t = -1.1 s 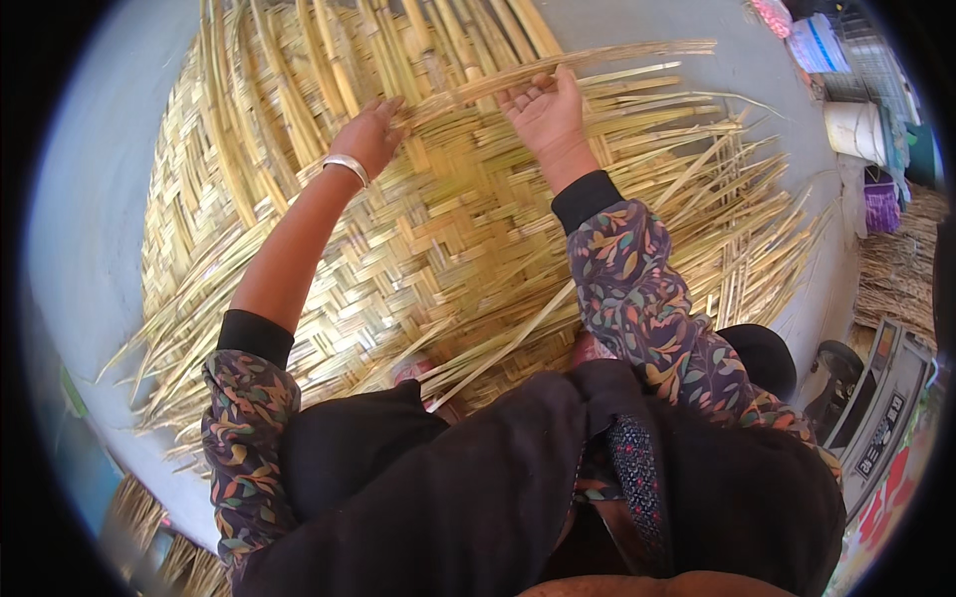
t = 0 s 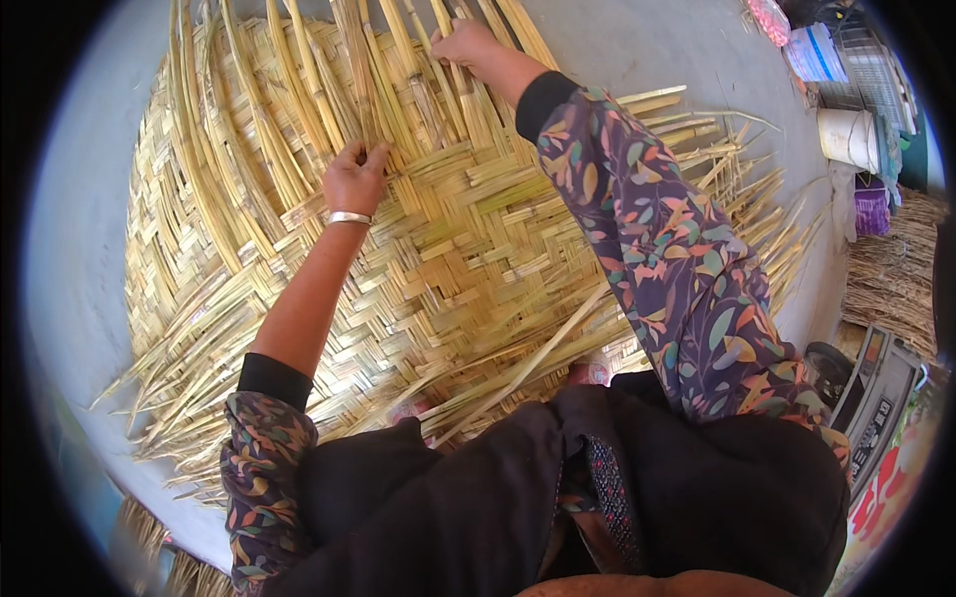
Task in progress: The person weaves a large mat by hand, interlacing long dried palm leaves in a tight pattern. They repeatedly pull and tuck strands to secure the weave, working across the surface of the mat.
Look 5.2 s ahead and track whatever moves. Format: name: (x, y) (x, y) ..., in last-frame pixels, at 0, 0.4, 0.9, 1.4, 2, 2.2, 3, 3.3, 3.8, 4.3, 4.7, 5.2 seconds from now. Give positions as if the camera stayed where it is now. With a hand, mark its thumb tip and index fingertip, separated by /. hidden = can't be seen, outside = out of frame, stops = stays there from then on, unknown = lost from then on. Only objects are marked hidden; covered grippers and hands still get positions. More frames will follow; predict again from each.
long dried palm strip: (358, 67) (344, 76) (353, 75) (352, 77) (417, 79) (438, 57) (556, 92) (576, 89) (571, 71) (459, 30) stops
small bunch of flat palm strips: (454, 67) (427, 70) (431, 68) (427, 71) (431, 53) (430, 56) (446, 72) (446, 72) hidden hidden hidden hidden
left hand: (385, 143)/(374, 166) (371, 152)/(363, 172) (378, 152)/(368, 173) (375, 154)/(363, 174) (385, 158)/(375, 161) (379, 156)/(372, 158) (383, 185)/(384, 158) (379, 168)/(378, 158) (501, 108)/(479, 107) (472, 95)/(463, 112) stops
right hand: (426, 50)/(434, 42) (395, 65)/(414, 46) (401, 55)/(401, 57) (393, 50)/(405, 56) (416, 45)/(403, 55) (435, 40)/(424, 40) (497, 110)/(500, 104) (546, 93)/(543, 80) (570, 81)/(569, 74) (472, 59)/(478, 55) (462, 74)/(469, 68) (473, 57)/(476, 58)

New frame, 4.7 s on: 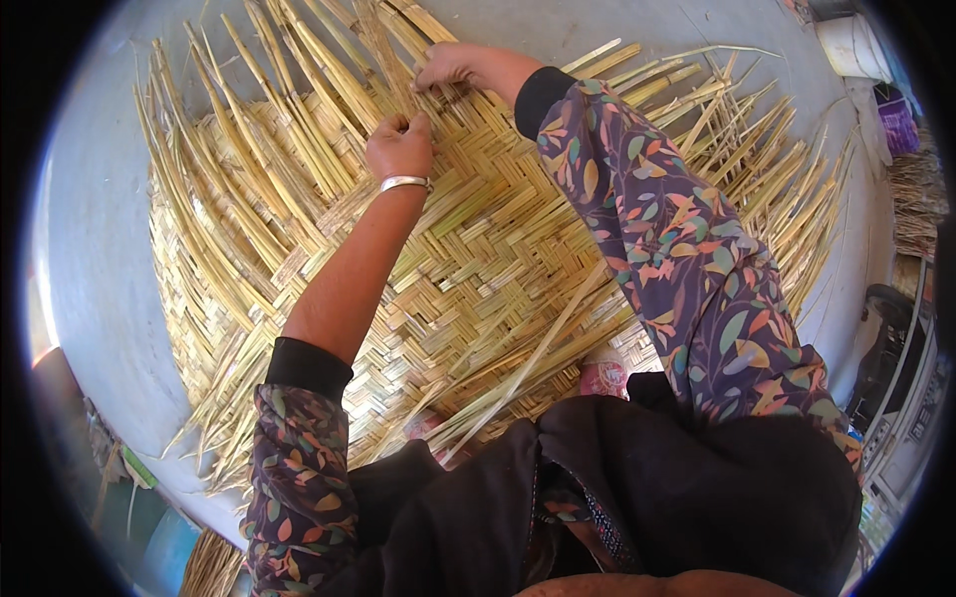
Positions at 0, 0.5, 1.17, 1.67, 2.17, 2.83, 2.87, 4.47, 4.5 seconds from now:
long dried palm strip: (385, 60) (388, 57) (381, 62) (414, 49) (523, 63) (545, 64) (546, 65) hidden hidden
left hand: (423, 114)/(420, 128) (424, 114)/(422, 126) (419, 112)/(418, 123) (434, 113)/(428, 118) (435, 114)/(428, 109) (452, 157)/(441, 126) (452, 159)/(442, 127) (210, 381)/(215, 386) (208, 380)/(215, 386)
right hand: (413, 92)/(422, 83) (412, 74)/(423, 72) (416, 83)/(425, 80) (422, 86)/(422, 79) (503, 59)/(500, 54) (515, 73)/(514, 71) (516, 74)/(516, 72) (543, 175)/(521, 147) (549, 177)/(527, 149)

